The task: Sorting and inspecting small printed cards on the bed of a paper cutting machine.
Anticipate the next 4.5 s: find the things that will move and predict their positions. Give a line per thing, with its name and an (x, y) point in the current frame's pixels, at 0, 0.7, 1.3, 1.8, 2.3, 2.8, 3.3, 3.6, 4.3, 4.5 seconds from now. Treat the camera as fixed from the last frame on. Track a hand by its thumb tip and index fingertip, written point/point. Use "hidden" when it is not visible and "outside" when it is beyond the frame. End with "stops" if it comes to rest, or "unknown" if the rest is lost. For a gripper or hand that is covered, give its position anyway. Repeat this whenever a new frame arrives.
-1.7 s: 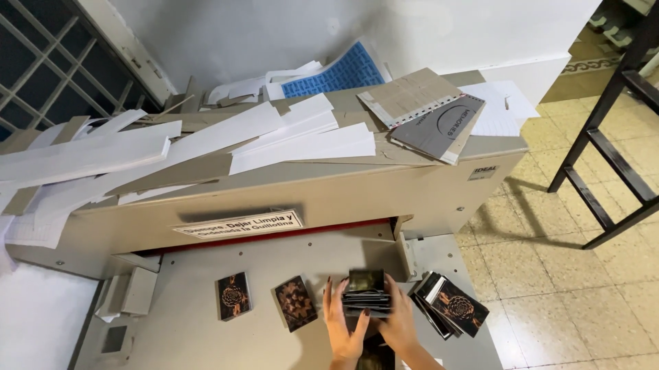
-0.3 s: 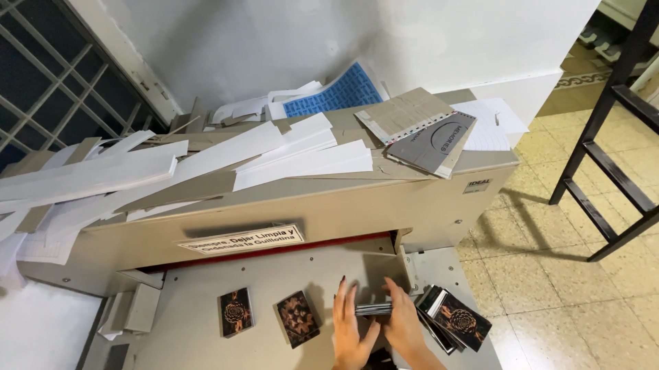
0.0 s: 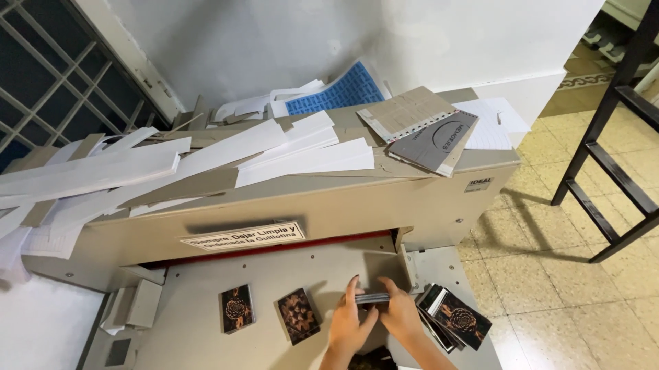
stack of green-gold cards: (372, 298) (373, 296) (355, 304) (351, 302) (351, 297) (356, 289) (356, 287) (365, 283) (360, 282) (358, 280)
left hand: (375, 308)/(357, 276) (379, 292)/(375, 290) (329, 303)/(342, 295) (324, 300)/(335, 296) (326, 289)/(334, 286) (338, 284)/(339, 276) (332, 279)/(346, 281) (337, 271)/(339, 272) (345, 271)/(341, 270) (343, 270)/(339, 268)
right hand: (385, 308)/(377, 279) (380, 308)/(373, 283) (356, 306)/(355, 295) (368, 295)/(358, 295) (366, 286)/(361, 282) (352, 295)/(353, 283) (369, 285)/(367, 283) (382, 282)/(381, 278) (395, 297)/(390, 278) (393, 284)/(394, 281)

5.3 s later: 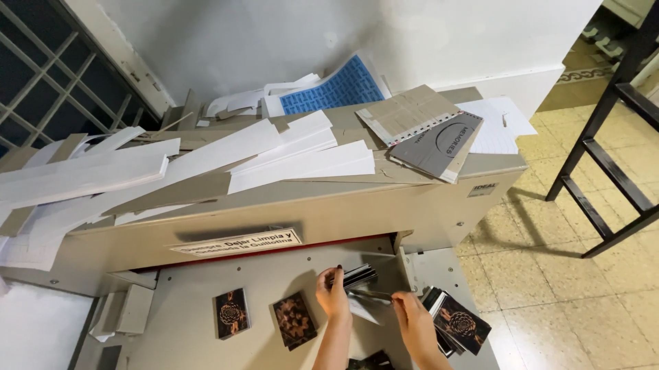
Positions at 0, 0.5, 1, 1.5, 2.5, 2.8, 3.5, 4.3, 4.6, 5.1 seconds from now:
stack of green-gold cards: (354, 277) (359, 283) (358, 284) (366, 304) (375, 321) (362, 336) (372, 347) (363, 290) stops
small bunch of green-gold cards: (371, 363) (371, 363) (371, 363) (371, 363) (371, 363) (371, 363) (371, 363) (380, 365) (365, 342) (383, 310)
left hand: (340, 270)/(338, 270) (345, 273)/(343, 271) (352, 281)/(351, 278) (359, 288)/(355, 286) (370, 315)/(369, 313) (355, 332)/(353, 327) (369, 336)/(369, 331) (346, 345)/(346, 331) (366, 344)/(372, 333) (343, 347)/(346, 344)
right hand: (396, 303)/(394, 296) (388, 313)/(386, 278) (363, 285)/(366, 279) (376, 314)/(372, 298) (383, 327)/(383, 314) outside outside/(380, 342) outside/(383, 350) outside/(375, 325) (401, 316)/(396, 308)

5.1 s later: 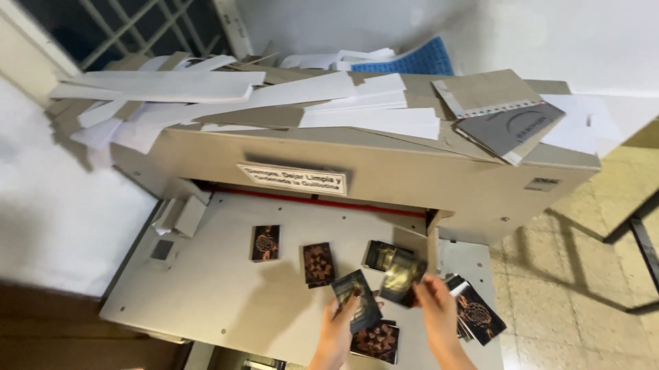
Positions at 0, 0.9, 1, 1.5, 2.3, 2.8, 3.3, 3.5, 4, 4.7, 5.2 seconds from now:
small bunch of green-gold cards: (402, 277) (395, 258) (395, 258) (395, 258) (395, 258) (395, 258) (395, 258) hidden hidden hidden hidden
mixed stack of leaf-patterned cards: (375, 341) (372, 330) (377, 331) (348, 317) (278, 268) (250, 267) (278, 260) (281, 258) (314, 266) (298, 259) (297, 266)
green-gold card: hidden hidden hidden hidden (296, 291) (272, 284) (320, 280) (384, 257) (367, 276) (346, 286) (350, 291)
left hand: (357, 295)/(360, 294) (371, 360)/(388, 311) (377, 356)/(385, 320) (363, 333)/(348, 330) (274, 266)/(302, 264) (267, 272)/(278, 270) (303, 267)/(310, 270) (296, 259)/(313, 258) (334, 269)/(340, 269) (336, 273)/(336, 265) (333, 281)/(322, 272)
right hand: (418, 287)/(415, 279) (399, 299)/(423, 282) (400, 332)/(405, 316) (361, 335)/(364, 330) (340, 262)/(341, 269) (347, 264)/(359, 262) (332, 280)/(330, 279) (399, 258)/(398, 243) (380, 268)/(378, 257) (362, 273)/(362, 267) (372, 279)/(369, 273)

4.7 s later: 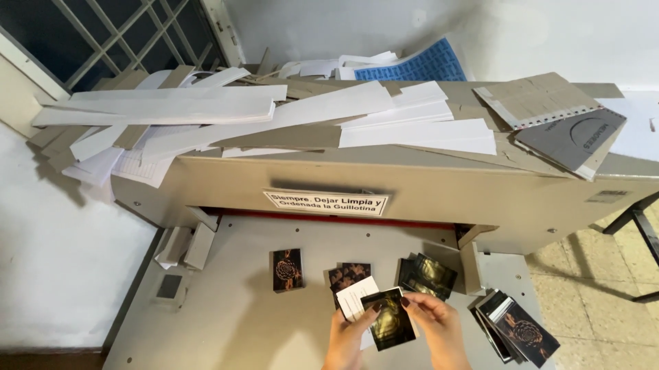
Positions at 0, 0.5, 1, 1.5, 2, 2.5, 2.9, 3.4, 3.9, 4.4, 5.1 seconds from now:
mixed stack of leaf-patterned cards: (357, 306) (354, 309) (354, 313) (365, 335) (321, 336) (351, 324) (392, 347) (345, 325) (348, 322) (332, 308) (338, 323)
green-gold card: (389, 319) (393, 323) (406, 323) (417, 317) (426, 312) (407, 322) (433, 284) (433, 284) (433, 284) (433, 284) hidden
brown leaf-patterned card: hidden hidden (412, 295) (409, 309) (355, 289) (355, 289) (355, 289) hidden hidden hidden hidden
brown leaf-patterned card: hidden hidden hidden hidden hidden hidden hidden (384, 295) (352, 280) stops
green-gold card: hidden hidden hidden hidden hidden hidden hidden hidden (370, 323) (372, 331) (394, 319)
left hand: (378, 306)/(375, 295) (375, 315)/(360, 304) (361, 305)/(362, 293) (372, 325)/(378, 326) (333, 331)/(332, 327) (361, 331)/(353, 323) (417, 368)/(404, 336) (334, 308)/(353, 302) (335, 310)/(337, 320) (355, 310)/(355, 310) (357, 317)/(341, 307)
right hand: (404, 302)/(402, 295) (415, 307)/(409, 300) (435, 295)/(431, 287) (429, 322)/(422, 316) (390, 310)/(386, 298) (428, 325)/(429, 318) (447, 309)/(441, 312) (399, 309)/(394, 298) (373, 323)/(375, 322) (381, 326)/(380, 316) (409, 331)/(412, 336)

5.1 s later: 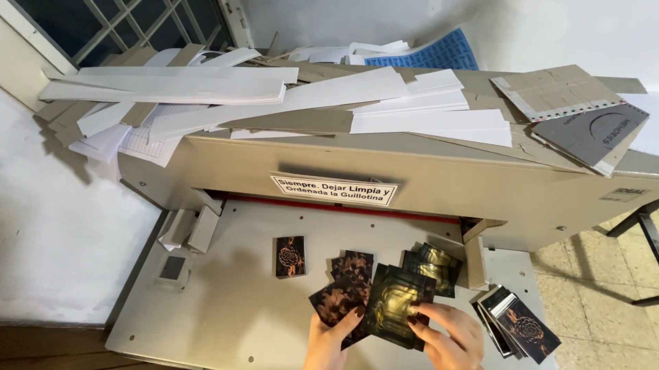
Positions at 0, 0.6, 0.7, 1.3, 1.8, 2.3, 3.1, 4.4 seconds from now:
mixed stack of leaf-patterned cards: (340, 308) (297, 314) (294, 315) (326, 307) (297, 295) (349, 310) (334, 300) (343, 303)
green-gold card: (397, 305) (330, 287) (331, 290) (407, 279) (439, 278) stops
left hand: (359, 303)/(343, 293) (320, 301)/(314, 299) (318, 305)/(309, 302) (346, 299)/(335, 296) (297, 286)/(306, 280) (371, 306)/(365, 299) (343, 300)/(326, 276) (348, 307)/(333, 278)
right hand: (410, 319)/(413, 323) (376, 299)/(367, 296) (379, 314)/(356, 304) (407, 290)/(410, 280) (446, 297)/(448, 289) (368, 328)/(369, 306) (395, 299)/(394, 298) (403, 298)/(399, 299)

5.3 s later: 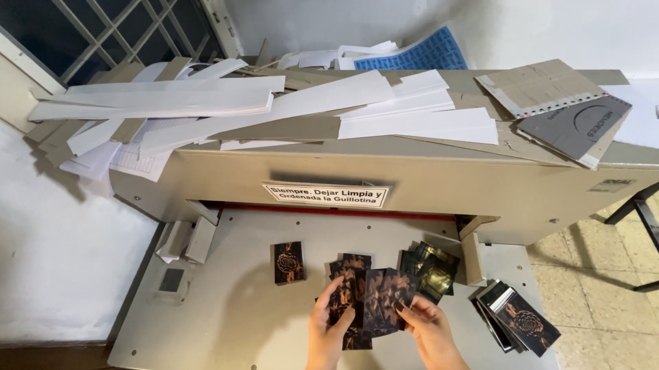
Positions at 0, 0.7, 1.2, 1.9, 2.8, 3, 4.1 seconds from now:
mixed stack of leaf-patterned cards: (345, 300) (324, 312) (356, 299) (286, 258) stops
stack of cards with dreamcatcher top: (526, 322) (526, 322) (526, 322) (514, 310) (415, 355) (397, 336) (299, 303)
few brown leaf-patterned cards: (389, 299) (360, 284) stops
left hand: (353, 307)/(343, 277) (329, 311)/(309, 283) (356, 310)/(340, 282) (291, 286)/(281, 273) (410, 330)/(402, 340) (385, 327)/(392, 330) (295, 303)/(287, 307)
right hand: (399, 307)/(397, 304) (387, 302)/(397, 280) (393, 309)/(388, 294) (500, 322)/(533, 303) outside/(402, 314) (386, 364)/(397, 295) (337, 303)/(346, 279)

